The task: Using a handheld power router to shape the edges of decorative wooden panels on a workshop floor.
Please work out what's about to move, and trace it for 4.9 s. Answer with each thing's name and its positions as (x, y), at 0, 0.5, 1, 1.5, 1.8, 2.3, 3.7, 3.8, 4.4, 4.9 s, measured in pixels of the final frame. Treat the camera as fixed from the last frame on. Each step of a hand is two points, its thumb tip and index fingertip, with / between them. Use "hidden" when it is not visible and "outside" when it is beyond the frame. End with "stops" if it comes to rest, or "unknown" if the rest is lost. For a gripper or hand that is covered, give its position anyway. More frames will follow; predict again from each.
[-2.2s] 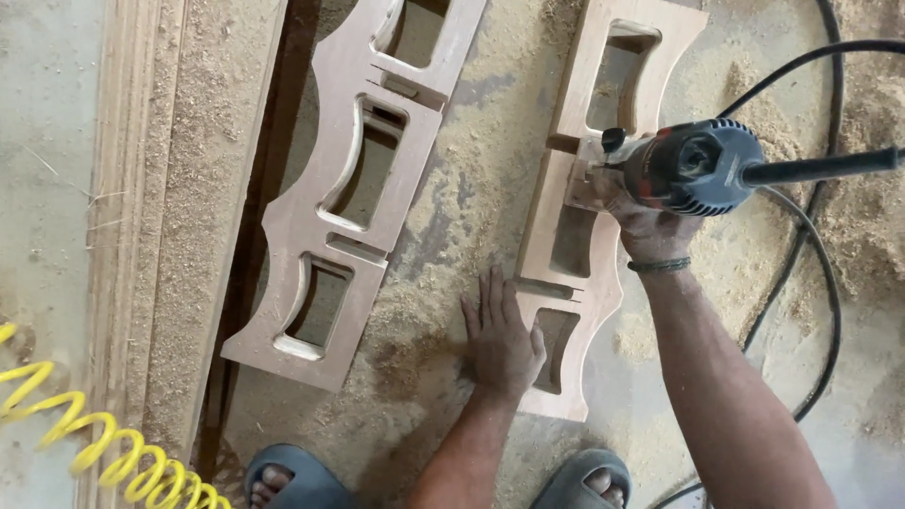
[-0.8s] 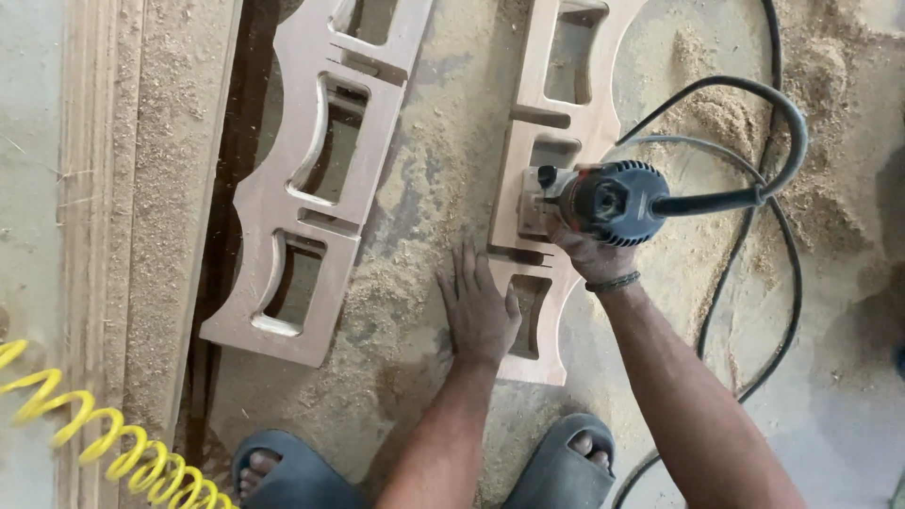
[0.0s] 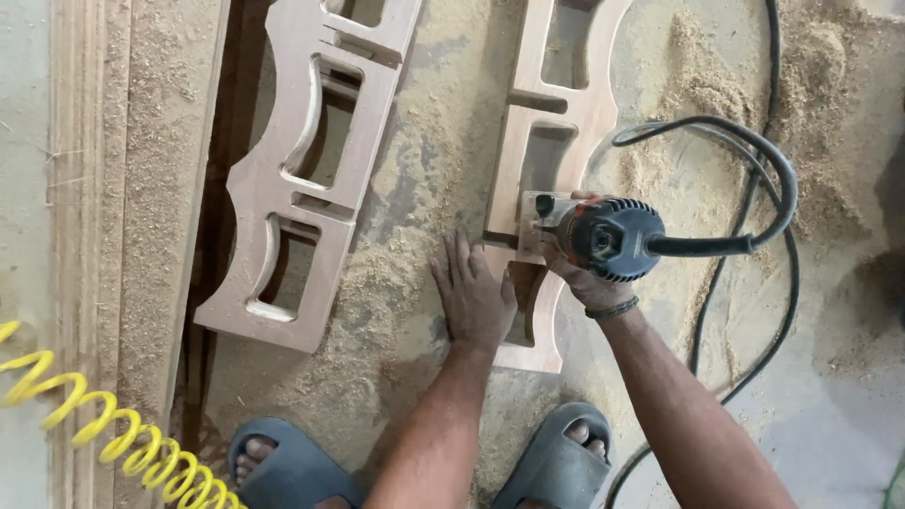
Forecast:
handheld power router: (600, 235) (593, 239) (570, 232) (564, 228) (584, 191) (604, 115) (599, 113) (600, 112) (639, 119) (610, 141)
right hand: (537, 246)/(579, 202) (527, 247)/(572, 204) (507, 245)/(551, 200) (503, 231)/(545, 186) (533, 240)/(568, 204) (545, 240)/(580, 202) (551, 231)/(586, 190) (550, 230)/(586, 189) (557, 237)/(593, 195) (525, 215)/(567, 162)

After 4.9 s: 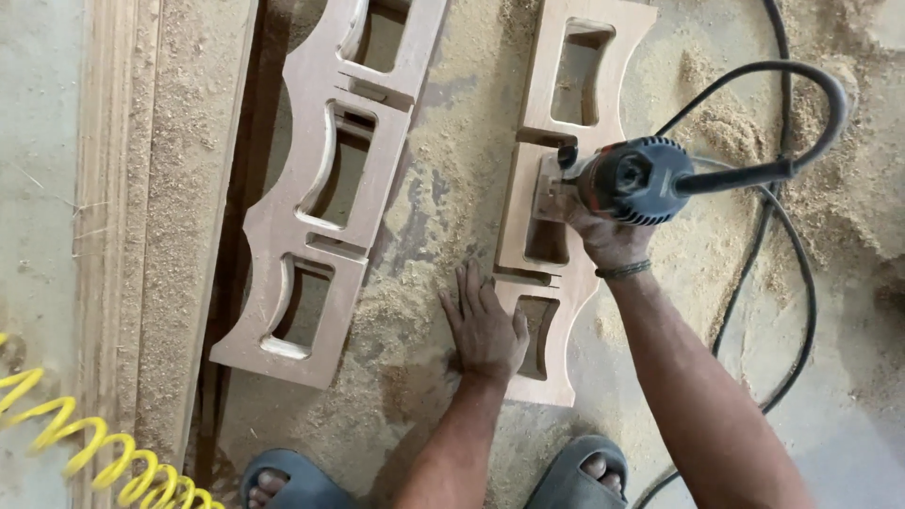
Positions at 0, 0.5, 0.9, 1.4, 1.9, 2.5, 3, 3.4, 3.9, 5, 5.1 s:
handheld power router: (624, 180) (612, 262) (611, 275) (584, 274) (572, 268) (602, 151) (767, 289) (638, 334) (597, 316) (599, 361) (601, 367)
scalloped wooden panel with three cutouts: (556, 204) (561, 198) (562, 196) (561, 198) (561, 202) (556, 206) (563, 187) (574, 189) stops
left hand: (517, 310)/(491, 283) (519, 307)/(491, 287) (523, 304)/(485, 293) (523, 303)/(488, 296) (520, 312)/(485, 287) (514, 315)/(489, 288) (524, 288)/(491, 274) (536, 384)/(476, 339) (547, 386)/(488, 333) (527, 387)/(496, 317) (521, 386)/(497, 317)
right hand: (537, 250)/(580, 199) (540, 278)/(584, 228) (545, 287)/(588, 242) (525, 275)/(561, 245) (513, 264)/(546, 243) (534, 165)/(566, 152) (661, 297)/(708, 257) (559, 344)/(603, 294) (550, 342)/(574, 294) (554, 396)/(588, 319) (559, 403)/(582, 326)

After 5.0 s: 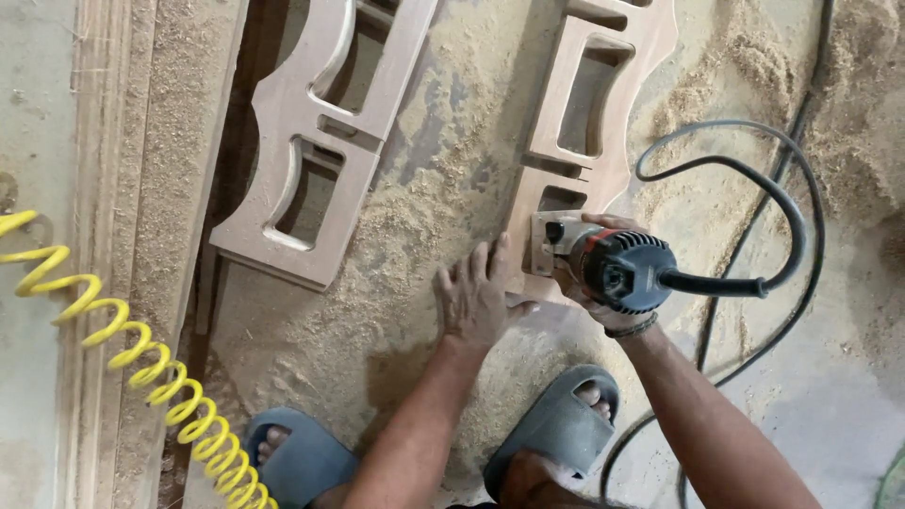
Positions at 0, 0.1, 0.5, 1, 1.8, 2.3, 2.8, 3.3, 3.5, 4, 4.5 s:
handheld power router: (611, 264) (613, 272) (610, 280) (607, 306) (607, 317) (588, 311) (566, 307) (562, 305) (564, 298) (578, 262) (592, 246)
left hand: (529, 309)/(505, 232) (523, 308)/(505, 233) (509, 231)/(539, 191) (512, 220)/(547, 186) (500, 216)/(541, 186) (504, 216)/(543, 188) (505, 216)/(542, 188) (510, 223)/(545, 172) (512, 208)/(547, 170) (492, 189)/(544, 157) (512, 285)/(495, 256)
right hand: (562, 297)/(603, 224) (566, 306)/(596, 234) (556, 316)/(596, 238) (547, 302)/(598, 256) (549, 313)/(597, 268) (531, 309)/(582, 264) (510, 307)/(563, 259) (509, 304)/(561, 257) (506, 300)/(560, 253) (515, 266)/(566, 222) (524, 250)/(570, 210)

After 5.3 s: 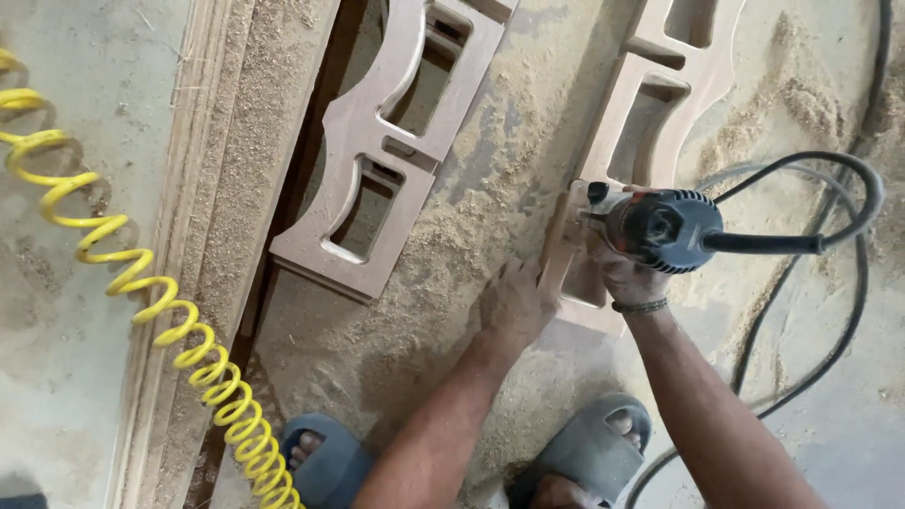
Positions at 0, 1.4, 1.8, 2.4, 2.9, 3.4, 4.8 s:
handheld power router: (656, 228) (695, 238) (686, 255) (656, 322) (648, 341) (611, 324) (655, 215)
left hand: (546, 298)/(539, 279) (558, 277)/(538, 276) (559, 282)/(545, 281) (547, 281)/(546, 290) (536, 283)/(537, 284) (512, 309)/(516, 282) (543, 308)/(529, 290)
right hand: (589, 289)/(628, 262) (616, 249)/(659, 222) (601, 259)/(653, 227) (589, 320)/(643, 277) (579, 337)/(635, 298) (551, 322)/(605, 287) (586, 323)/(630, 293)

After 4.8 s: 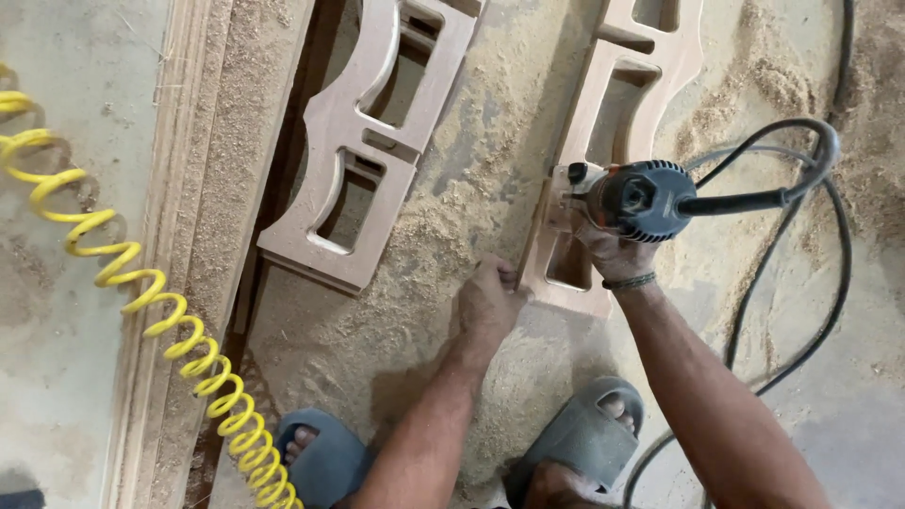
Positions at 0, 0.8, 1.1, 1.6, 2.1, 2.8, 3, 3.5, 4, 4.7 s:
handheld power router: (635, 199) (655, 234) (635, 281) (630, 312) (765, 305) outside (873, 275) (722, 141) (661, 126) (659, 157)
scalloped wooden panel with three cutouts: (622, 119) (626, 119) (622, 117) (624, 122) (628, 125) (585, 151) (561, 192) (559, 221) (562, 232) (563, 236)
left hand: (528, 295)/(514, 278) (527, 296)/(512, 272) (525, 300)/(507, 270) (523, 297)/(504, 269) (588, 313)/(605, 286) (546, 355)/(545, 326) (508, 386)/(514, 355) (553, 265)/(507, 224) (532, 271)/(509, 224) (546, 248)/(512, 202)
right hand: (573, 310)/(614, 277) (569, 292)/(617, 252) (567, 294)/(615, 254) (570, 318)/(616, 278) (660, 291)/(700, 284) (817, 277)/(896, 258) (771, 252)/(869, 232) (636, 148)/(683, 140) (597, 147)/(633, 110) (586, 169)/(627, 124)

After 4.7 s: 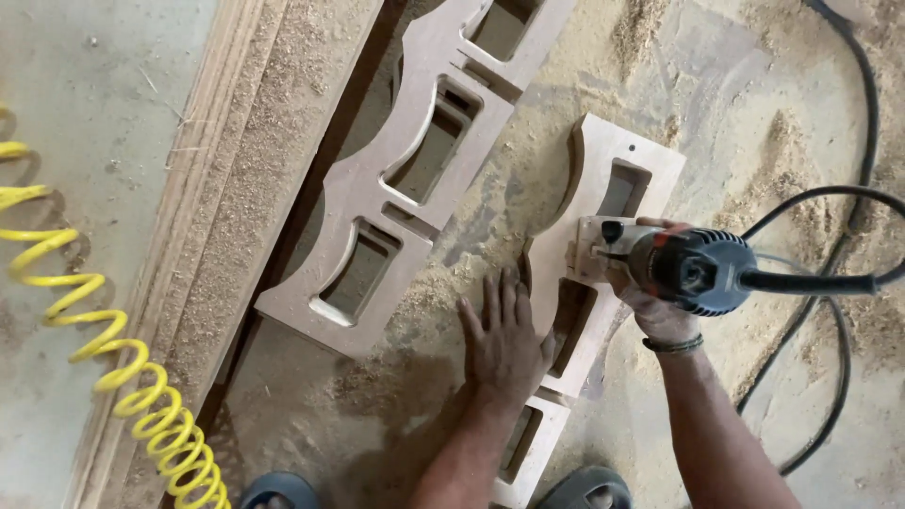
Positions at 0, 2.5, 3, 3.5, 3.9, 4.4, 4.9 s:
handheld power router: (679, 266) (692, 144) (711, 151) (733, 154) (733, 160) (708, 201) (684, 247)
right hand: (602, 262)/(650, 226) (713, 137)/(676, 121) (695, 152)/(692, 138) (691, 156)/(719, 136) (737, 168)/(714, 163) (673, 236)/(682, 215) (632, 254)/(678, 216)

